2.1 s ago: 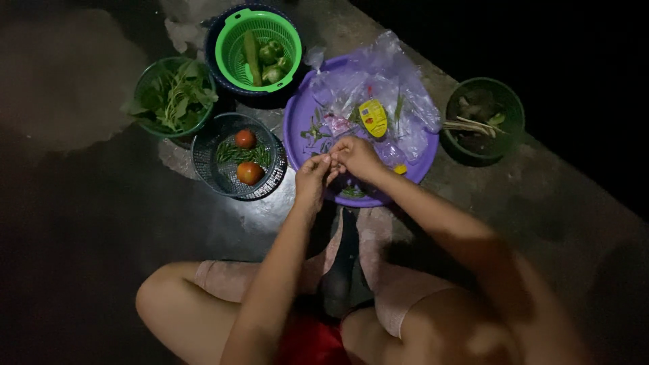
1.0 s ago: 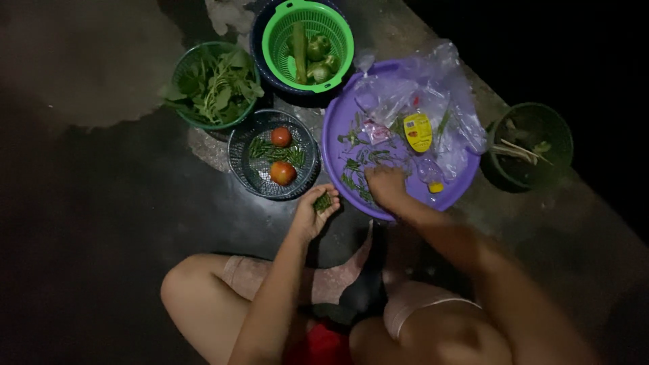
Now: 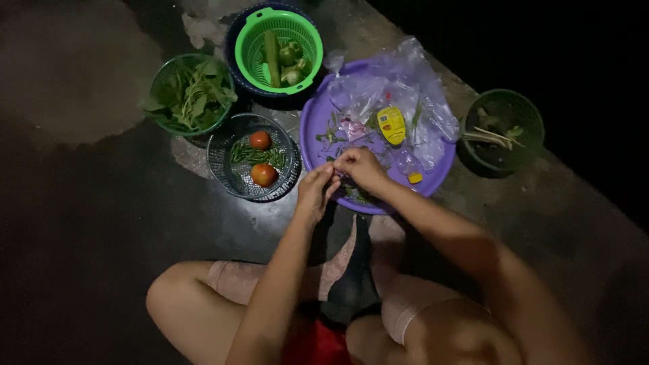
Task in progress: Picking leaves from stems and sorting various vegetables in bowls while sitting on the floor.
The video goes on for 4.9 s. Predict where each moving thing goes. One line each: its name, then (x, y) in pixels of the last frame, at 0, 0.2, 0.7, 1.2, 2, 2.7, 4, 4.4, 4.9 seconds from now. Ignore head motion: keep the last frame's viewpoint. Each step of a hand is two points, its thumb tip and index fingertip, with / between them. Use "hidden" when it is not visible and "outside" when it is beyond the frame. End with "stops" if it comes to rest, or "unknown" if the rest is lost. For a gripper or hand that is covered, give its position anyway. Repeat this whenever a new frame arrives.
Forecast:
handful of small green chilies: (326, 186) (325, 177) (326, 182) (309, 197) (324, 187) (330, 171) hidden hidden hidden
left hand: (328, 170)/(332, 165) (332, 163)/(332, 161) (328, 164)/(333, 167) (308, 184)/(311, 182) (322, 170)/(329, 169) (329, 154)/(336, 154) (328, 181)/(332, 175) (340, 160)/(339, 165) (334, 152)/(338, 156)
right hand: (337, 164)/(339, 167) (338, 160)/(339, 161) (339, 165)/(339, 168) (359, 165)/(358, 165) (344, 171)/(348, 169) (363, 154)/(361, 155) (355, 174)/(362, 176) (341, 160)/(344, 160) (345, 156)/(344, 158)

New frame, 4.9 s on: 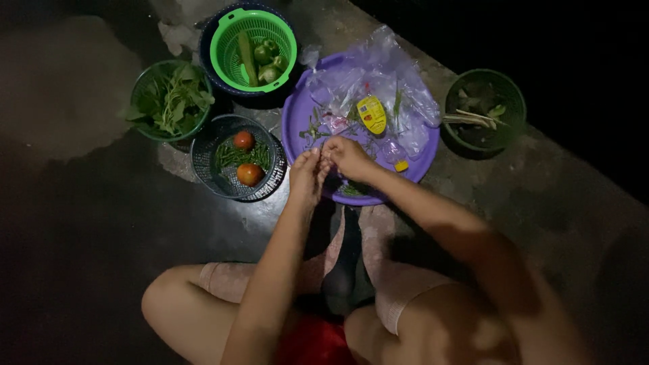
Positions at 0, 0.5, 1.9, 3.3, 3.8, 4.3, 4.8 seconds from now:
left hand: (315, 150)/(319, 154) (297, 164)/(299, 167) (334, 165)/(335, 165) (291, 186)/(312, 183) (298, 179)/(311, 178) (311, 195)/(319, 193) (325, 175)/(326, 173)
right hand: (326, 153)/(326, 155) (344, 149)/(342, 152) (340, 170)/(346, 169) (336, 185)/(335, 180) (323, 175)/(317, 169) (348, 184)/(348, 182) (332, 180)/(335, 180)

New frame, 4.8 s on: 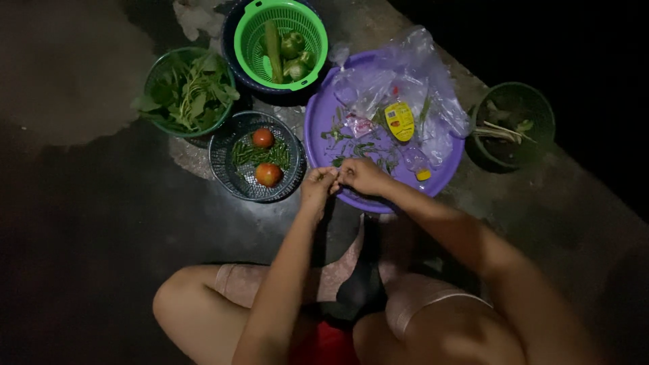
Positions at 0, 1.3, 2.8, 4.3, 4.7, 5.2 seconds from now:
handful of small green chilies: hidden (324, 196) (333, 166) hidden (337, 203) (330, 200)
left hand: (334, 171)/(335, 168) (323, 182)/(333, 184) (327, 150)/(334, 153) (339, 180)/(339, 178) (336, 187)/(339, 189) (328, 189)/(333, 191)
right hand: (341, 177)/(344, 177) (348, 174)/(352, 171) (352, 151)/(350, 153) (344, 178)/(346, 181) (355, 182)/(355, 185) (351, 155)/(349, 150)

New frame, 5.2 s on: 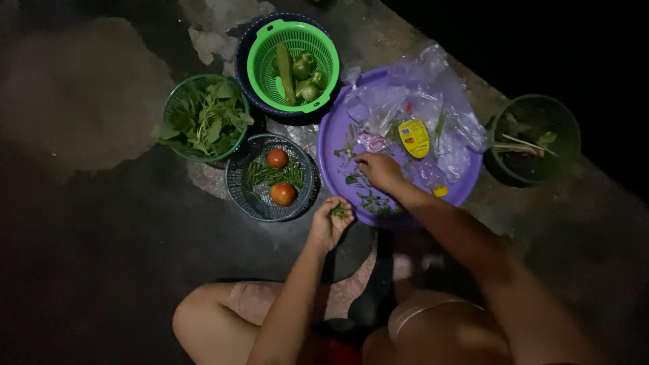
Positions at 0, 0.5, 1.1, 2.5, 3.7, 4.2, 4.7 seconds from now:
handful of small green chilies: (338, 212) (333, 200) (343, 189) (361, 207) (358, 205) (364, 203) (355, 195)
left hand: (336, 201)/(340, 202) (337, 183)/(340, 177) (341, 170)/(345, 175) (361, 194)/(367, 191) (361, 186)/(364, 185) (367, 190)/(370, 191) (359, 178)/(360, 180)
right hand: (357, 166)/(356, 161) (355, 173)/(357, 169) (352, 175)/(354, 178) (375, 189)/(371, 190) (371, 180)/(372, 187) (376, 174)/(369, 175) (370, 188)/(359, 169)

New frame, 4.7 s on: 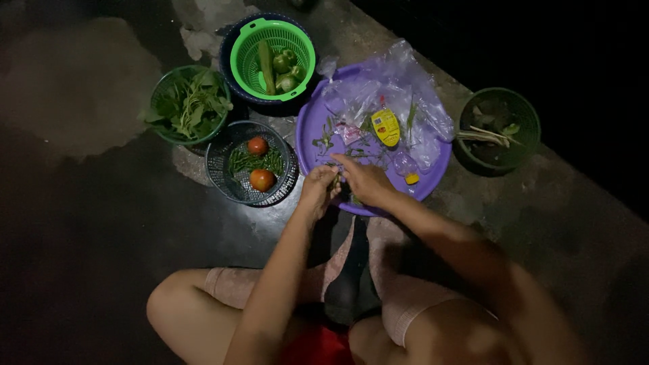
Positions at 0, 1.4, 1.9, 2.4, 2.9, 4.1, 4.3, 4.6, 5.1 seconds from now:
handful of small green chilies: (332, 186) (320, 180) (330, 183) (331, 183) (295, 172) hidden hidden hidden hidden
left hand: (335, 169)/(336, 171) (319, 163)/(324, 170) (334, 164)/(337, 165) (334, 164)/(336, 165) (285, 157)/(288, 158) (333, 198)/(340, 192) (337, 189)/(340, 185) (343, 172)/(343, 175) (330, 162)/(335, 164)
right hand: (344, 176)/(334, 158) (343, 165)/(341, 167) (345, 159)/(342, 160) (341, 163)/(344, 165) (352, 147)/(352, 149) (367, 185)/(367, 183) (360, 178)/(362, 174) (345, 169)/(349, 165) (342, 165)/(343, 165)

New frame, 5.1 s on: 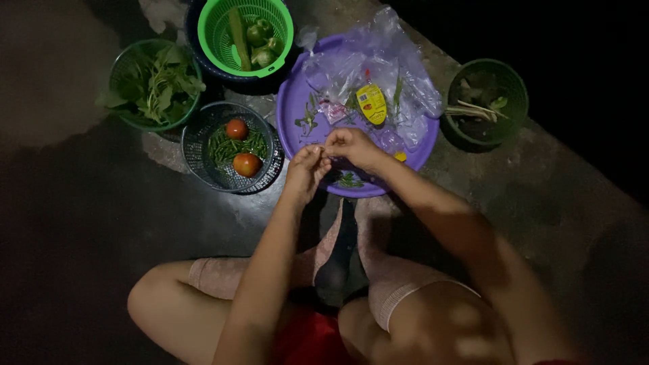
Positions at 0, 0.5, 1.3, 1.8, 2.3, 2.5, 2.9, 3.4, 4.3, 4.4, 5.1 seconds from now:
few small green chilies: hidden hidden hidden hidden hidden hidden hidden (314, 163) (305, 178) (300, 179) (316, 195)
left hand: (315, 148)/(320, 149) (292, 176)/(300, 175) (310, 168)/(312, 160) (324, 150)/(324, 147) (319, 152)/(319, 149) (320, 154)/(320, 151) (320, 152)/(320, 153) (308, 147)/(315, 153) (304, 166)/(307, 173) (299, 166)/(303, 172) (306, 178)/(324, 175)
right hand: (327, 150)/(328, 150) (335, 163)/(335, 161) (328, 163)/(329, 163) (332, 148)/(332, 150) (339, 150)/(333, 145) (340, 139)/(341, 142) (327, 150)/(325, 152) (324, 157)/(323, 160) (345, 163)/(342, 164) (361, 155)/(356, 153) (358, 179)/(358, 176)

